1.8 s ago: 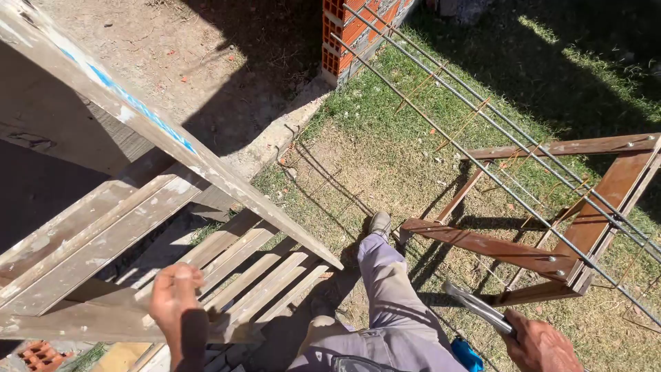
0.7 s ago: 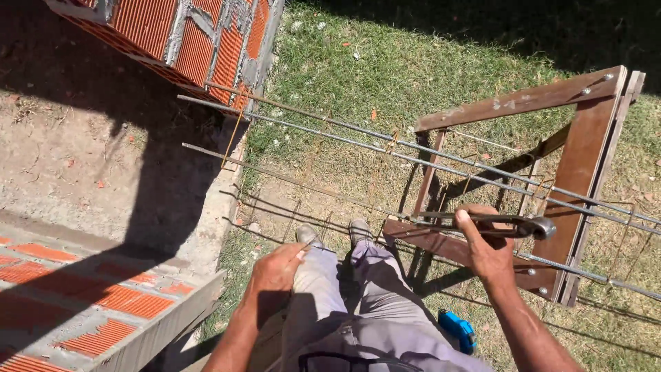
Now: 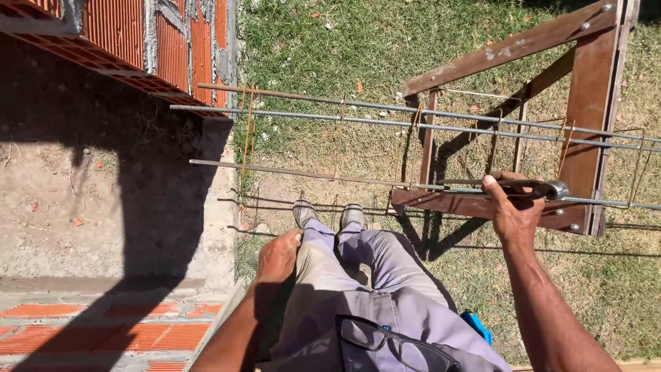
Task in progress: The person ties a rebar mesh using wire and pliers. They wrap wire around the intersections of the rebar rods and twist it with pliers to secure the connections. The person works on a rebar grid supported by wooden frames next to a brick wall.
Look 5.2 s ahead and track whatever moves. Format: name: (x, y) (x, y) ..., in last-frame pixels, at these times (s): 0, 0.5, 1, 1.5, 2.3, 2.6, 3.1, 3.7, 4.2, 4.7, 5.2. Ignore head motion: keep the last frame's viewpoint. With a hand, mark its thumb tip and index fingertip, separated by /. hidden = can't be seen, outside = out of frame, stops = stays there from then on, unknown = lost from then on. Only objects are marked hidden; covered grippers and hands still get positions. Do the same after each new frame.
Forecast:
long steel pliers: (511, 188) (436, 184) (430, 180) stops
short piece of tie wire: hidden (310, 189) (332, 180) (335, 178) (332, 178) (335, 183) (336, 183) (340, 185) (339, 178) stops
left hand: (296, 235)/(301, 230) (309, 201)/(312, 200) (331, 188)/(332, 197) (337, 183)/(332, 196) (333, 187)/(329, 195) (335, 184)/(329, 193) (337, 182)/(330, 185) (333, 185)/(328, 185) (335, 187)/(332, 195) (334, 180)/(332, 192) (333, 183)/(331, 198)
right hand: (487, 177)/(499, 176) (421, 172)/(428, 166) (333, 168)/(337, 173) (332, 164)/(340, 164) (335, 158)/(347, 165) (338, 197)/(350, 209) (343, 195)/(349, 196) (345, 177)/(349, 187) (337, 170)/(344, 167) (345, 157)/(347, 165) (336, 167)/(341, 168)

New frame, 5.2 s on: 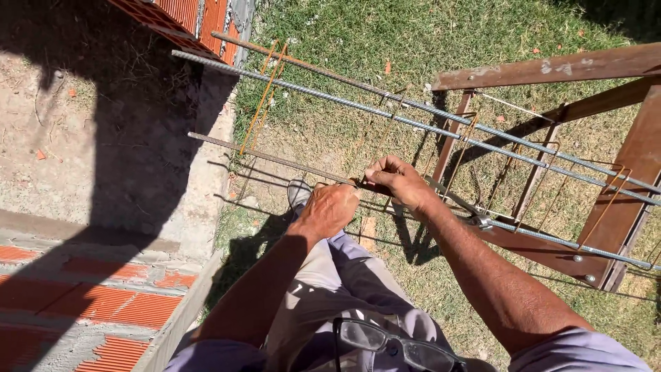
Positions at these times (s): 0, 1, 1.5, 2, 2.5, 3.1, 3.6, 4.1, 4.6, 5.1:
long steel pliers: (462, 205) (462, 205) (462, 205) (462, 205) (462, 205) (461, 209) (425, 247) (374, 300) (351, 273) (349, 263)
short piece of tie wire: (360, 183) (357, 196) (348, 197) (359, 192) (359, 190) (359, 197) (351, 194) (352, 196) (358, 200) (358, 198)
left hand: (359, 190)/(352, 207) (350, 202)/(352, 194) (345, 205)/(340, 196) (354, 207)/(355, 214) (357, 200)/(363, 196) (348, 212)/(359, 199) (347, 210)/(353, 199) (348, 215)/(357, 203) (350, 217)/(351, 205) (352, 219)/(353, 209)
right hand: (365, 171)/(369, 172) (369, 198)/(357, 179) (353, 184)/(367, 198) (359, 188)/(356, 190) (360, 181)/(360, 190) (469, 230)/(472, 215) unknown

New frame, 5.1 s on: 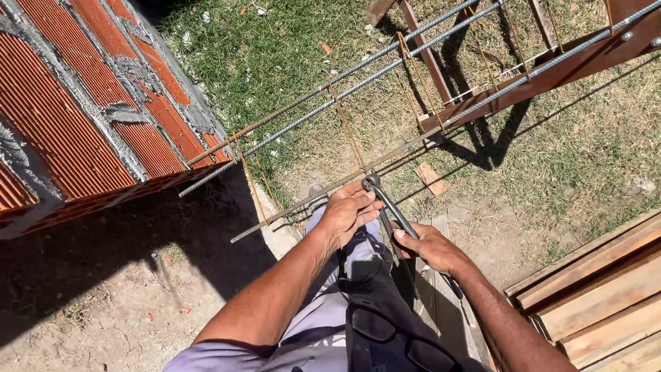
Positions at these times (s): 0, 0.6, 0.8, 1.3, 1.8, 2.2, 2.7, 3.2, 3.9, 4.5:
long steel pliers: (401, 224) (400, 224) (395, 221) (390, 220) (387, 227) (394, 239) (399, 225) (399, 218) (395, 224) (393, 239)
left hand: (374, 193)/(372, 183) (372, 192)/(370, 183) (368, 192)/(368, 185) (397, 183)/(369, 191) (390, 172)/(388, 189) (385, 170)/(386, 184) (362, 154)/(364, 159) (355, 149)/(361, 156) (362, 157)/(368, 167) (407, 200)/(405, 210)
right hand: (394, 230)/(391, 235) (395, 224)/(389, 221) (391, 224)/(390, 235) (379, 239)/(391, 232) (380, 252)/(405, 235) (395, 271)/(393, 263) (399, 275)/(399, 255) (405, 260)/(408, 239) (431, 244)/(413, 238) (395, 279)/(400, 271)

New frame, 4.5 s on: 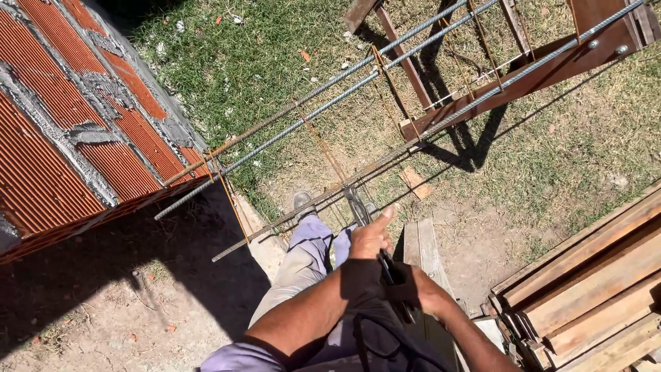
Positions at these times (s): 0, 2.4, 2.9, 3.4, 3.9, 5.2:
long steel pliers: (380, 251) (377, 233) (342, 206) (394, 237) (522, 222) hidden
short piece of tie wire: (346, 187) hidden hidden hidden (341, 175) (341, 175)
left hand: (392, 211)/(391, 221) (390, 201)/(389, 220) (349, 192)/(354, 214) (394, 236)/(394, 230) (421, 264)/(427, 272) (262, 187)/(280, 191)

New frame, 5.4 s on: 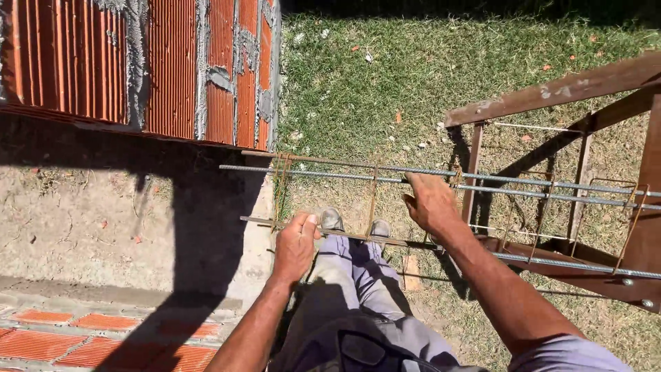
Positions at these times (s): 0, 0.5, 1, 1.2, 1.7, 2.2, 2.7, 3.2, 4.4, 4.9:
rebar cage with wire stirrups: (454, 198) (458, 219) (455, 211) stops
short piece of tie wire: hidden hidden hidden hidden (352, 195) (377, 163) (377, 157) (377, 150) (374, 163) (377, 163)
left hand: (309, 215)/(318, 224) (301, 205)/(311, 213) (331, 205)/(336, 213) (335, 209)/(341, 217) (349, 196)/(352, 199) (372, 170)/(372, 169) (373, 162)/(377, 172) (374, 161)/(379, 173) (375, 174)/(375, 183) (375, 172)/(376, 181)
right hand: (411, 205)/(408, 181) (422, 220)/(415, 215) (391, 165)/(399, 168) (381, 148)/(385, 167) (375, 158)/(385, 172) (373, 156)/(382, 157) (377, 142)/(383, 149) (378, 136)/(383, 142) (375, 169)/(378, 160) (385, 172)/(382, 160)

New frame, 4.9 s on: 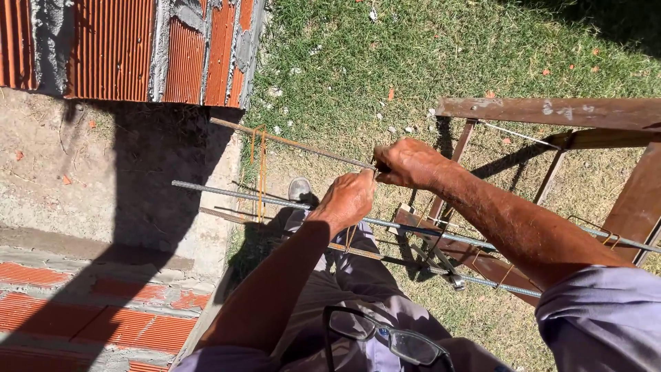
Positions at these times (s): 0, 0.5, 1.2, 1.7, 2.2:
short piece of tie wire: (375, 170) (372, 171) (377, 171) (365, 181) (366, 179)
left hand: (374, 185)/(372, 194) (371, 192)/(370, 193) (371, 194)/(373, 187) (363, 213)/(361, 208) (334, 252)/(342, 231)

